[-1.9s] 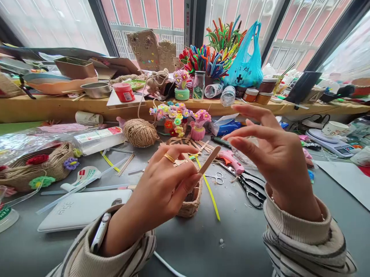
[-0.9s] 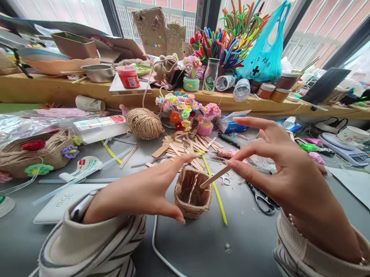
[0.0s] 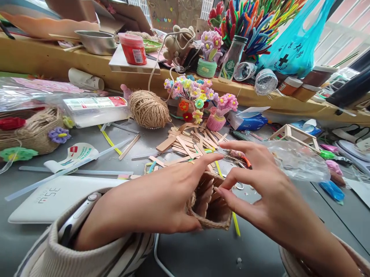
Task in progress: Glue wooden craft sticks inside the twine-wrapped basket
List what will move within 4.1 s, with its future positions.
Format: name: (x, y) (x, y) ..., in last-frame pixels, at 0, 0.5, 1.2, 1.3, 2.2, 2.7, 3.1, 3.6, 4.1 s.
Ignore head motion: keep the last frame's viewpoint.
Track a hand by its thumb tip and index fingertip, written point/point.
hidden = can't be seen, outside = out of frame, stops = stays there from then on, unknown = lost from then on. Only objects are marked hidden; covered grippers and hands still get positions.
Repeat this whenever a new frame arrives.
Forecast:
twine-wrapped basket: (210, 202) (213, 202) (214, 202) (214, 202) (215, 203) (215, 203) (215, 202) (216, 203) (217, 208)
wooden craft stick: (215, 197) (215, 201) (217, 202) (217, 202) (216, 203) (216, 203) (216, 203) (217, 203) (218, 208)
left hand: (201, 220)/(224, 157) (203, 220)/(224, 159) (210, 219)/(228, 164) (208, 218)/(228, 165) (209, 223)/(224, 167) (209, 223)/(224, 171) (209, 221)/(223, 173) (206, 222)/(223, 176) (207, 222)/(228, 174)
right hand: (226, 185)/(226, 197) (224, 191)/(226, 201) (224, 191)/(225, 202) (223, 191)/(225, 202) (224, 191)/(224, 201) (224, 192)/(226, 202) (225, 192)/(227, 204) (225, 194)/(228, 205) (227, 198)/(228, 208)

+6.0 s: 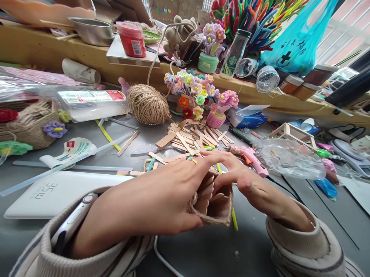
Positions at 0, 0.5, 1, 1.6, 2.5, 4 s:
twine-wrapped basket: (213, 199) (212, 200) (212, 200) (211, 200) (211, 199) (220, 162)
left hand: (209, 214)/(227, 169) (211, 216)/(230, 164) (208, 215)/(228, 163) (202, 212)/(221, 170) (202, 214)/(221, 164) (209, 172)/(249, 125)
right hand: (236, 186)/(208, 201) (236, 189)/(208, 203) (236, 191)/(207, 201) (223, 201)/(214, 196) (221, 191)/(226, 198) (257, 162)/(255, 162)

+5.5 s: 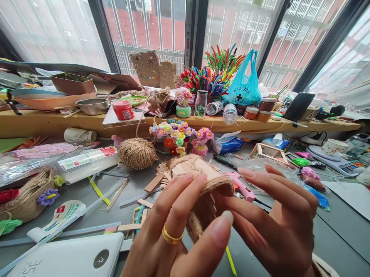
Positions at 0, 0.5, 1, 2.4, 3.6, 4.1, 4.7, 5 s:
twine-wrapped basket: (203, 194) (203, 194) (202, 192) (199, 231) (199, 231) (199, 231) (199, 231) (196, 222)
wooden craft stick: hidden hidden hidden hidden (136, 239) outside (231, 219) (243, 195)
left hand: (199, 235)/(222, 223) (194, 225)/(222, 213) (197, 221)/(223, 201) unknown
right hand: (225, 201)/(224, 200) (227, 196)/(221, 200) (220, 197)/(217, 201) (215, 206)/(213, 192) (223, 201)/(220, 187) outside/(226, 258) (256, 207)/(246, 198) (268, 189)/(259, 184)

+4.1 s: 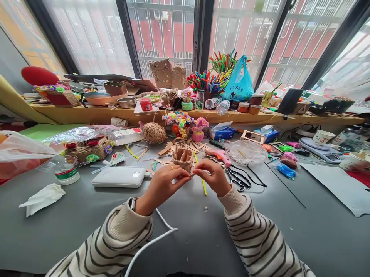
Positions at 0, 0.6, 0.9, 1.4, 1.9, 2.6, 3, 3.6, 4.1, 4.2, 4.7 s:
twine-wrapped basket: (183, 158) (183, 158) (182, 160) (186, 164) (186, 169) stops
wooden craft stick: (191, 175) (202, 161) (215, 154) (208, 156) (197, 153) (184, 163) (186, 164) (183, 168) stops
left hand: (190, 177)/(189, 179) (175, 164)/(158, 151) (190, 166)/(167, 147) (186, 172)/(176, 148) (180, 179)/(182, 152) (180, 185)/(181, 153) (180, 187)/(180, 153) (180, 190)/(180, 154) (184, 191)/(181, 154) stops
right hand: (193, 170)/(192, 169) (215, 154)/(214, 153) (228, 149)/(226, 148) (219, 149)/(221, 149) (206, 147)/(208, 149) (187, 162)/(189, 162) (187, 165)/(190, 166) (184, 168)/(187, 169) (187, 167)/(188, 169) (188, 167)/(188, 170) (192, 164)/(188, 168)

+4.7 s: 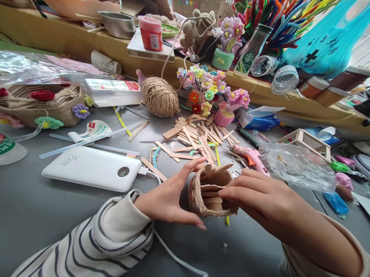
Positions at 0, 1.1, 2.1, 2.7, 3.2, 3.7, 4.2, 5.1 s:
left hand: (203, 232)/(207, 159) (202, 233)/(207, 159) (202, 230)/(207, 159) (204, 216)/(208, 160) (202, 216)/(206, 159) (204, 216)/(209, 159) (201, 218)/(206, 158) (201, 218)/(206, 159)
right hand: (233, 195)/(220, 197) (236, 195)/(225, 198) (233, 198)/(222, 198) (232, 197)/(223, 201) (234, 198)/(221, 200) (234, 197)/(219, 201) (233, 196)/(223, 207) (227, 199)/(225, 213)

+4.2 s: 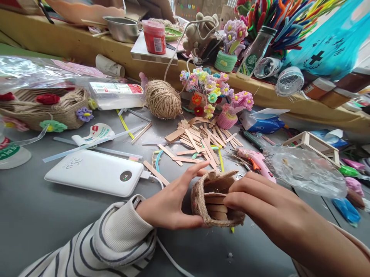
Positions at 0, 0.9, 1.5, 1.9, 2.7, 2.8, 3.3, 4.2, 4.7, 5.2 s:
wooden craft stick: (216, 199) (215, 201) (214, 200) (215, 203) (215, 200) (215, 199) (215, 199) (282, 216) (313, 255) (241, 91)
left hand: (205, 225)/(211, 163) (206, 226)/(210, 164) (205, 228)/(209, 164) (208, 228)/(210, 164) (204, 225)/(210, 165) (203, 223)/(210, 164) (203, 223)/(210, 163) (191, 187)/(199, 151) (288, 260)/(283, 261) (269, 93)/(229, 112)
right hand: (240, 204)/(229, 215) (234, 207)/(231, 222) (233, 206)/(230, 220) (232, 212)/(226, 221) (235, 204)/(232, 219) (234, 203)/(233, 220) (226, 212)/(230, 217) (362, 244)/(339, 246) unknown

